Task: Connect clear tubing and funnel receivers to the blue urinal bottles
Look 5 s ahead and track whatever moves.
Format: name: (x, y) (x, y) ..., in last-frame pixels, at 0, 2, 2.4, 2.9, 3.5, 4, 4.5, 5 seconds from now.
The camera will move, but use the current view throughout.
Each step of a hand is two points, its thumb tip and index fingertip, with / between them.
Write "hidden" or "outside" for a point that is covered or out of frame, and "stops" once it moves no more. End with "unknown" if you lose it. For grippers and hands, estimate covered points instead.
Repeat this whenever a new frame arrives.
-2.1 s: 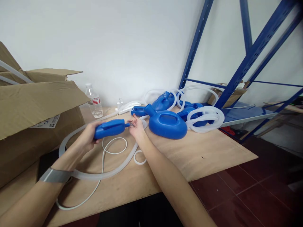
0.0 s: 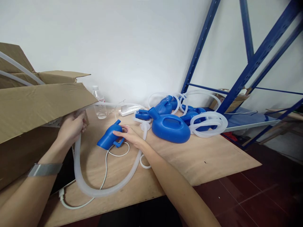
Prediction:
blue funnel receiver: (111, 136) (118, 125) (126, 115) (121, 118) (123, 128) (126, 131) (125, 131) (127, 133)
clear corrugated tube with cap: (78, 148) (44, 136) (61, 116) (60, 122) (59, 126) (59, 122) stops
left hand: (88, 111)/(87, 115) (90, 88)/(80, 85) (125, 109)/(125, 106) (123, 118)/(114, 115) (118, 122)/(116, 119) (127, 126)/(120, 123) (128, 127)/(119, 123) (132, 131)/(123, 126)
right hand: (112, 132)/(115, 127) (115, 127)/(125, 114) (123, 117)/(136, 107) (138, 125)/(138, 116) (141, 128)/(138, 124) (140, 130)/(142, 132) (139, 131)/(141, 132) (141, 132)/(140, 133)

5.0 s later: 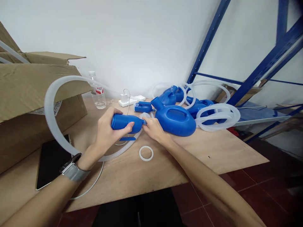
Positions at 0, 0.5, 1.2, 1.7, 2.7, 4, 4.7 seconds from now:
blue funnel receiver: (127, 124) (122, 117) (118, 114) (120, 115) (120, 116) (129, 121) (126, 120)
clear corrugated tube with cap: (49, 106) (50, 104) (52, 101) (54, 100) stops
left hand: (132, 122)/(122, 116) (122, 110)/(114, 109) (117, 108)/(109, 108) (119, 109)/(111, 109) (120, 110)/(111, 110) (132, 120)/(120, 113) (127, 118)/(118, 112)
right hand: (142, 124)/(141, 125) (141, 119)/(140, 110) (148, 112)/(149, 115) (150, 110)/(146, 112) (146, 113)/(143, 114) (144, 118)/(144, 117) (142, 115)/(139, 120)

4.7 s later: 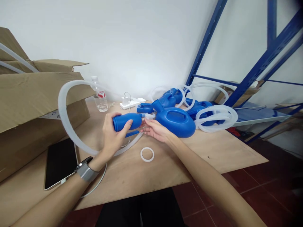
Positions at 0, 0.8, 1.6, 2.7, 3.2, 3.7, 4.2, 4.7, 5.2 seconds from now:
blue funnel receiver: (128, 122) (126, 120) (129, 122) (128, 122) (129, 122) (130, 122) (147, 113) (141, 119) (142, 119)
white ring: (147, 154) (147, 154) (147, 154) (147, 154) (147, 154) (147, 154) (147, 154) (143, 154) (131, 116)
left hand: (129, 120)/(120, 114) (126, 118)/(117, 113) (130, 121)/(121, 115) (130, 119)/(121, 114) (130, 119)/(121, 114) (131, 120)/(120, 114) (139, 130)/(133, 129) (142, 160)/(150, 147) (134, 118)/(130, 109)

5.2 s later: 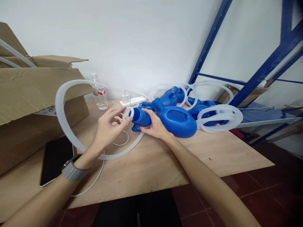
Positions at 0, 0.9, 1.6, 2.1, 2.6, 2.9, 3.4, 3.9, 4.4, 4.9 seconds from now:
blue funnel receiver: (141, 118) (138, 121) (138, 121) (139, 122) (140, 122) (140, 124) (142, 126) (149, 131) (136, 125) (124, 124)
clear corrugated tube with cap: (59, 104) (59, 104) (59, 104) (60, 103) (58, 103) (58, 103) (58, 104) (75, 98) (69, 104) (64, 103)
white ring: (128, 114) (132, 119) (132, 120) (133, 120) (133, 122) (134, 124) (135, 126) (143, 135) (125, 126) (117, 126)
left hand: (131, 117)/(128, 107) (136, 123)/(132, 112) (136, 123)/(132, 114) (137, 125)/(133, 113) (136, 129)/(134, 115) (134, 129)/(137, 117) (129, 118)/(127, 110) (135, 127)/(136, 122) (126, 113)/(125, 110) (161, 122)/(162, 111)
right hand: (139, 127)/(140, 109) (137, 128)/(137, 112) (135, 129)/(136, 113) (136, 129)/(136, 113) (136, 130)/(136, 114) (137, 132)/(136, 115) (143, 132)/(137, 118) (150, 119)/(144, 122) (141, 119)/(140, 112) (140, 125)/(138, 117)

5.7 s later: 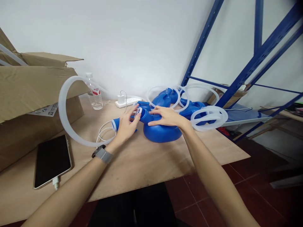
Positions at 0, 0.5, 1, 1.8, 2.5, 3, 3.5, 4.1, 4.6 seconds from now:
clear corrugated tube with cap: (62, 104) (62, 104) (62, 104) (62, 104) (62, 104) (62, 104) (62, 104) (62, 98) (46, 94)
white ring: (139, 113) (141, 114) (142, 114) (142, 114) (142, 116) (142, 116) (147, 112) stops
left hand: (140, 113)/(139, 105) (144, 116)/(143, 106) (144, 116)/(145, 107) (138, 113)/(141, 106) (138, 116)/(142, 110) (137, 115)/(143, 112) (139, 120)/(140, 114) (142, 127)/(144, 121) (146, 130)/(151, 125)

